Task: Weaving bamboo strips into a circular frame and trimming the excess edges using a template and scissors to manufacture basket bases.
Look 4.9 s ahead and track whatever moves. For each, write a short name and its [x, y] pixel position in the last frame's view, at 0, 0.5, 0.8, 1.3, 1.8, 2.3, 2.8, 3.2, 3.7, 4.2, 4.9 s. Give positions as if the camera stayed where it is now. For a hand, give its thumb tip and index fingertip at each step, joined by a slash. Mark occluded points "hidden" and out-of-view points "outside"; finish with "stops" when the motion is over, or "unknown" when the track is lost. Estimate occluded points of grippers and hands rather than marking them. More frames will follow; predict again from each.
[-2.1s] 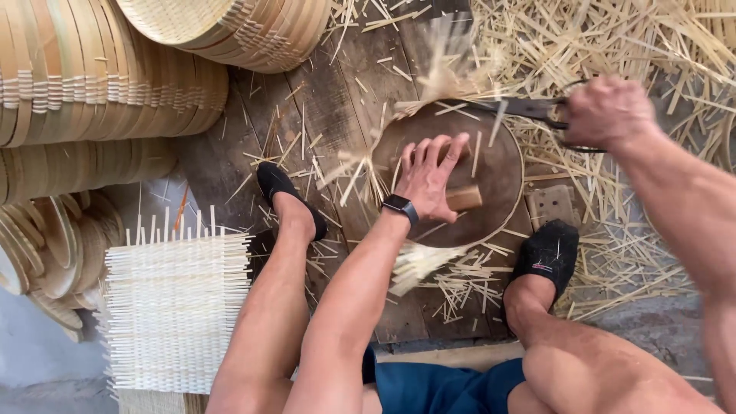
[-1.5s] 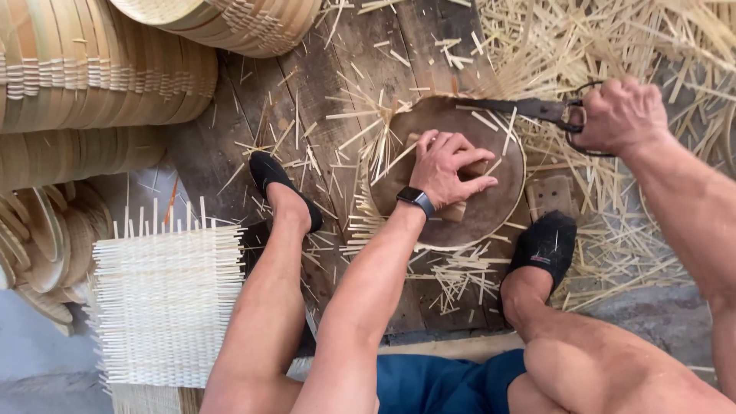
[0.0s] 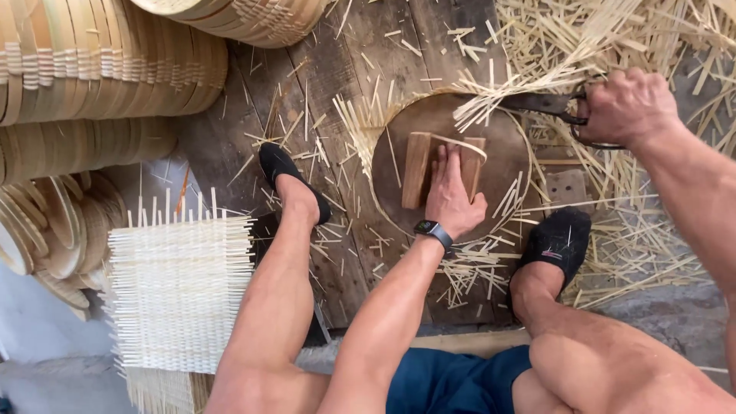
large black scissors: [554, 105] [552, 108] [554, 121] [542, 103] [536, 103] [553, 104] [543, 99] [532, 92] [534, 106] [570, 84] [620, 73]
left hand: [478, 194]/[449, 141] [473, 200]/[468, 145] [472, 199]/[469, 142] [466, 203]/[472, 150] [455, 207]/[478, 171] [451, 224]/[478, 199] [439, 227]/[471, 209] [494, 166]/[425, 146] [492, 198]/[435, 144] [450, 233]/[460, 234] [475, 93]/[475, 84]
right hand: [582, 121]/[612, 115] [570, 127]/[598, 105] [570, 157]/[602, 116] [564, 114]/[585, 92] [568, 112]/[586, 94] [568, 112]/[605, 94] [585, 99]/[603, 91] [568, 97]/[578, 63] [549, 122]/[576, 85] [588, 92]/[623, 81] [616, 125]/[659, 96]

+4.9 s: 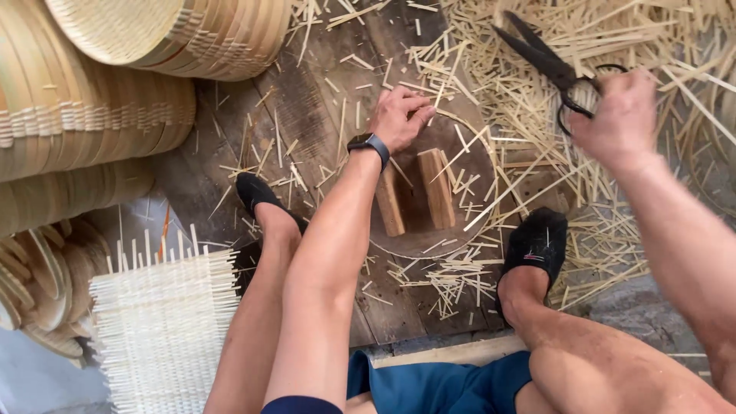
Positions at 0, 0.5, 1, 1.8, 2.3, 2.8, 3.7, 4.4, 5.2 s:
round wooden template with handles: [428, 184] [428, 184] [428, 184] [441, 175] [434, 168] [426, 189] [492, 199] [482, 196] [477, 196]
round woven bamboo basket base: [428, 184] [428, 184] [428, 184] [441, 175] [435, 168] [423, 156] [377, 159] [399, 164] [438, 124]
left hand: [434, 107]/[434, 98] [460, 121]/[447, 112] [360, 164]/[354, 162] [397, 227]/[394, 227] [423, 233]/[417, 234] [397, 234]/[361, 193] [330, 155]/[331, 133] [309, 123]/[330, 127] [460, 221]/[469, 197]
right hand: [568, 125]/[601, 94] [491, 164]/[501, 168] [516, 166]/[522, 163] [508, 190]/[516, 193] [502, 188]/[512, 187] [438, 170]/[439, 150] [534, 213]/[504, 181] [525, 216]/[503, 195] [524, 206]/[523, 199]

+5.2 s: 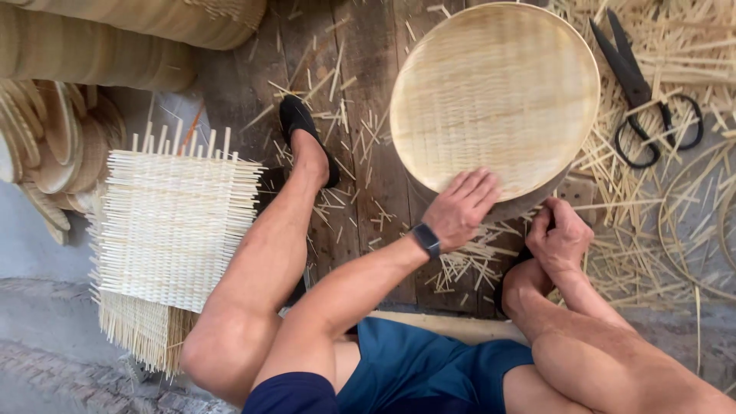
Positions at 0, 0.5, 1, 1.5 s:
round wooden template with handles: [506, 184] [490, 147] [490, 143] [492, 140]
round woven bamboo basket base: [495, 101] outside outside outside
left hand: [479, 206]/[496, 183] outside outside [268, 96]/[239, 47]

